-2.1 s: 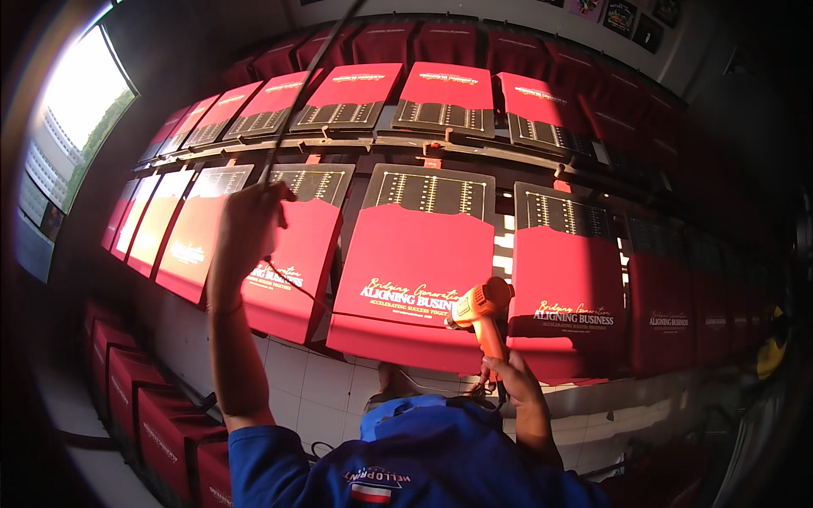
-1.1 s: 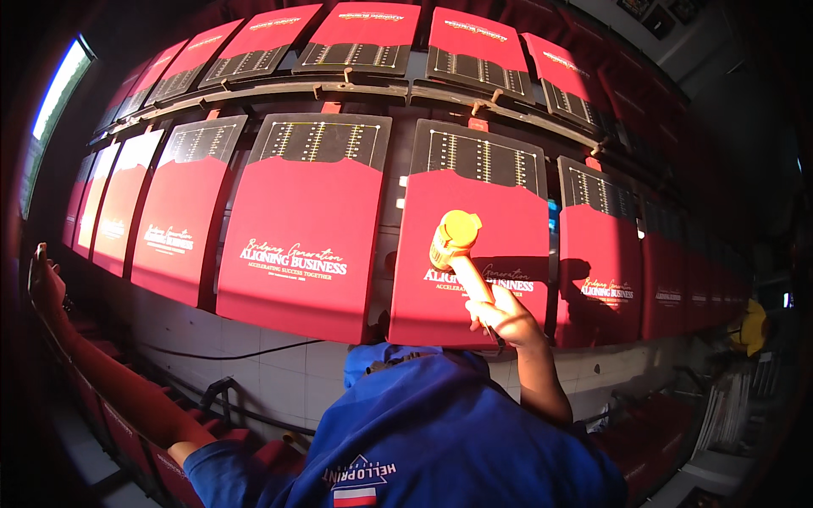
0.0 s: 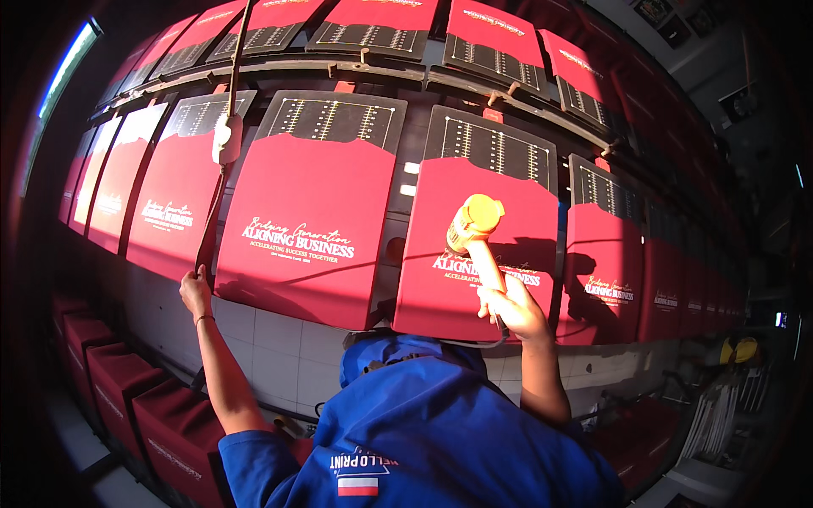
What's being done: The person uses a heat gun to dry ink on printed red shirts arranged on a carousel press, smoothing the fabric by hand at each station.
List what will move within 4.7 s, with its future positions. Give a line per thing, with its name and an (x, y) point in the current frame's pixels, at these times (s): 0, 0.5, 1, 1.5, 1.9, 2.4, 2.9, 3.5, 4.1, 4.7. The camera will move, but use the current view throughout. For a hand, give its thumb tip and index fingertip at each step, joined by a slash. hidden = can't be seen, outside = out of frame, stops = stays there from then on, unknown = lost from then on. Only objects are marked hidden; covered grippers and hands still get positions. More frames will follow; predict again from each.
orange heat gun: (476, 229) (488, 233) (494, 240) (500, 242) (512, 241) (514, 251) (538, 246) (535, 246) (547, 252) (564, 253)
black power cord with white socket: (224, 169) (262, 126) (289, 102) stops
left hand: (200, 265)/(198, 280) (240, 270)/(218, 264) (281, 279)/(258, 277) stops
right hand: (482, 290)/(480, 290) (500, 293)/(497, 298) (507, 299)/(506, 300) (514, 301)/(511, 302) (522, 299)/(521, 303) (523, 308)/(521, 309) (535, 300)/(532, 301) (535, 303)/(535, 305) (547, 305)/(544, 307) (555, 304)/(552, 306)

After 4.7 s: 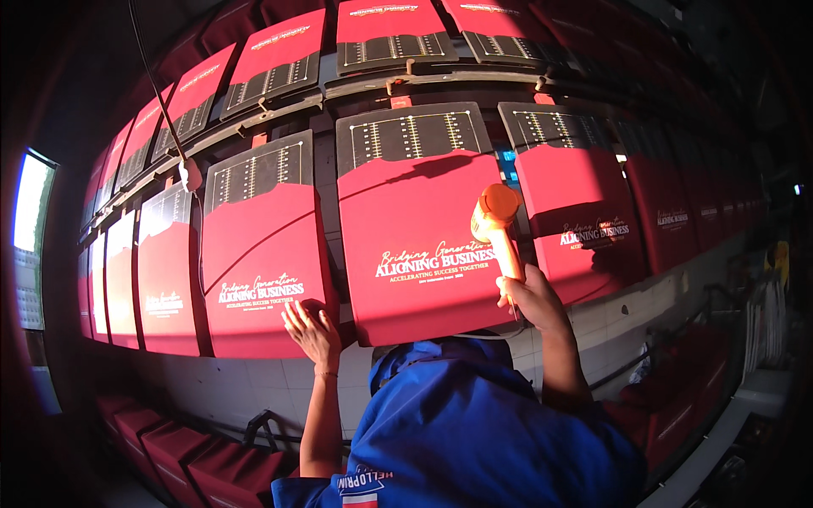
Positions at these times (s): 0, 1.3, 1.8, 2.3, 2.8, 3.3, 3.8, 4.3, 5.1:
orange heat gun: (495, 218) (503, 221) (510, 249) (503, 251) (490, 253) (473, 256) (464, 258) (446, 260) (424, 259)
right hand: (502, 279)/(502, 280) (490, 279)/(489, 281) (498, 307)/(500, 309) (492, 310)/(494, 310) (486, 314)/(487, 316) (471, 320)/(472, 319) (466, 322)/(466, 321) (454, 324)/(455, 329) (429, 324)/(435, 328)

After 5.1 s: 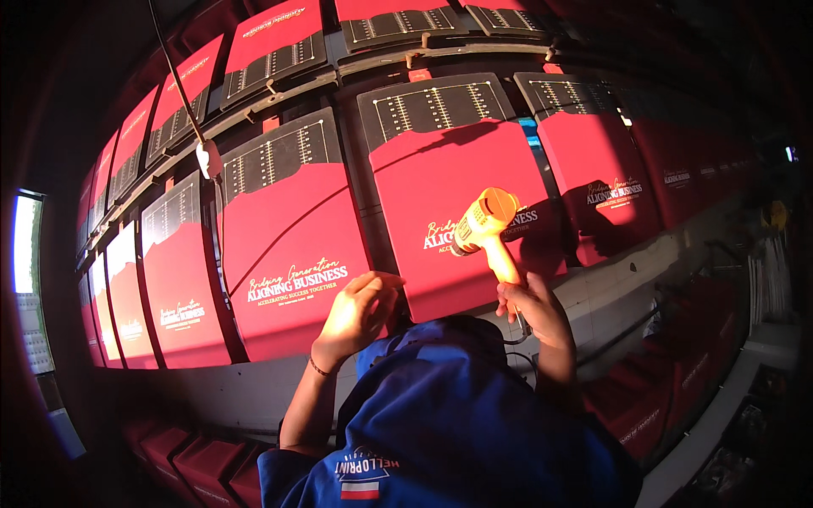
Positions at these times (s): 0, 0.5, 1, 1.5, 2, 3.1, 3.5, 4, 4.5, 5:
orange heat gun: (486, 224) (472, 226) (459, 232) (457, 236) (348, 256) (321, 253) (315, 251) (300, 249) (298, 255) (287, 259)
black power cord with white socket: (215, 182) (215, 182) (223, 180) (179, 256) (134, 332) (113, 294) (103, 321) (122, 269) (126, 261) (129, 263)
left hand: (390, 296)/(398, 282) (208, 247)/(202, 239) (234, 240)/(235, 239) (215, 334)/(221, 340) (180, 378)/(186, 385) (156, 343)/(161, 345) (157, 352)/(164, 357) (165, 338)/(169, 341) (180, 346)/(176, 355) (179, 344)/(176, 355)
right hand: (500, 286)/(503, 290) (481, 290)/(482, 291) (461, 300)/(469, 302) (468, 300)/(471, 302) (366, 318)/(372, 321) (324, 311)/(331, 309) (319, 313)/(324, 315) (309, 309)/(314, 312) (311, 312)/(316, 314) (300, 318)/(307, 319)

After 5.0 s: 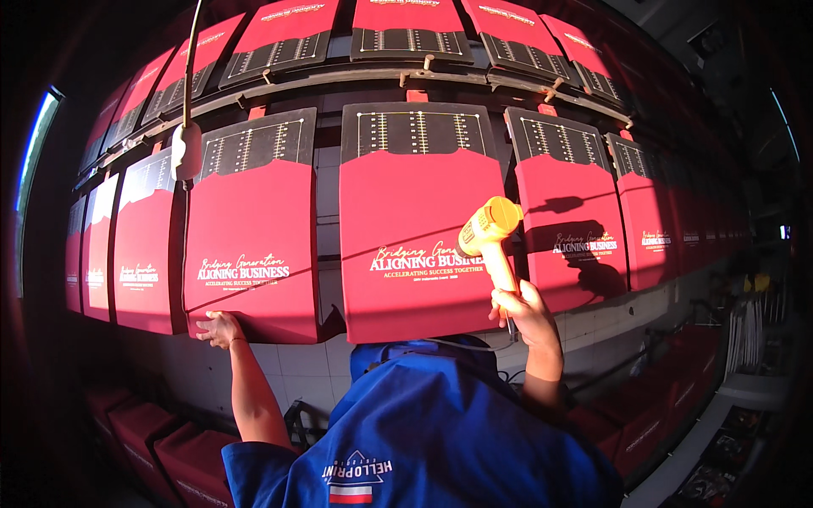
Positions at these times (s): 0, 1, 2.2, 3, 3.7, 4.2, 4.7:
orange heat gun: (490, 231) (463, 232) (441, 235) (423, 234) (414, 234) (396, 233) (381, 239)
black power cord with white socket: (185, 184) (203, 177) (263, 135) (273, 139) (276, 129) stops
left hand: (208, 311)/(197, 323) (209, 311)/(197, 323) (189, 304)/(183, 300) stops
right hand: (496, 291)/(494, 294) (479, 292)/(478, 293) (440, 300)/(443, 300) (432, 297)/(431, 301) (421, 300)/(423, 303) (414, 295)/(415, 298) (399, 303)/(403, 302)

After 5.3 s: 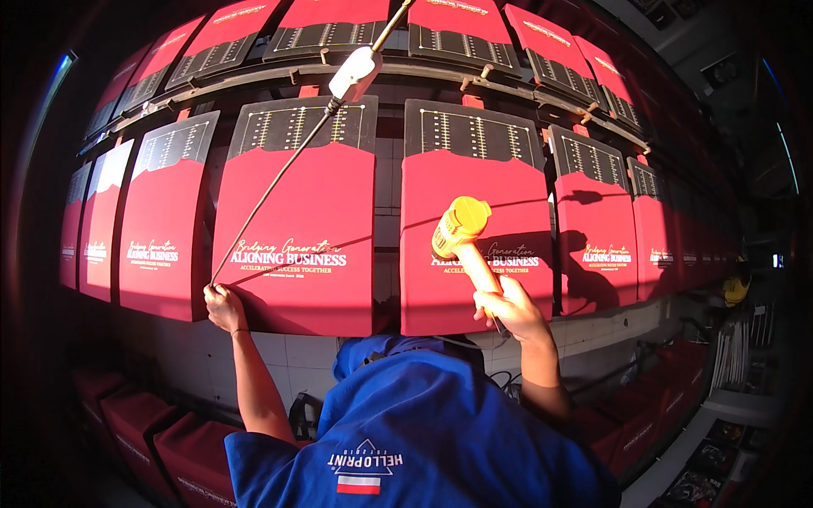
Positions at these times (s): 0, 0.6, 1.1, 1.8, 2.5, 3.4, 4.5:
orange heat gun: (461, 232) (461, 232) (476, 251) (494, 254) (522, 256) (552, 257) (566, 264)
left hand: (216, 283)/(211, 285) (216, 283)/(211, 284) (216, 283)/(211, 283) (215, 283)/(209, 282) (391, 297)/(383, 270) (454, 247)/(441, 218) (462, 304)/(458, 275)
right hand: (477, 295)/(477, 292) (475, 296)/(474, 295) (485, 315)/(483, 312) (499, 314)/(500, 315) (523, 310)/(523, 315) (548, 310)/(546, 312) (553, 311)/(550, 311)

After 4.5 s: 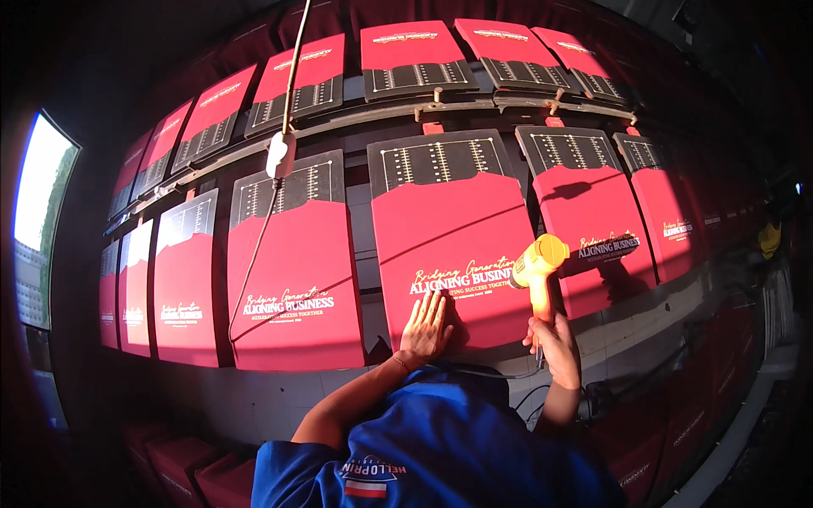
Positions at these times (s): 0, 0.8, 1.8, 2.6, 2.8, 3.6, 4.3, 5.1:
orange heat gun: (540, 267) (324, 282) (307, 279) (306, 281) (297, 281) (284, 275) (272, 280) (258, 282)
black power cord with white socket: (277, 184) (247, 235) (147, 245) (135, 233) (120, 235) (132, 225) (148, 212) (154, 209)
left hand: (451, 327)/(442, 299) (196, 361)/(199, 369) (160, 335)/(166, 345) (187, 340)/(179, 352) stops
right hand: (534, 319)/(533, 319) (332, 341)/(340, 338) (302, 331)/(307, 334) (299, 333)/(308, 334) (293, 335)/(301, 337) (287, 328)/(295, 327) (276, 335)/(284, 333) (266, 335)/(272, 333)

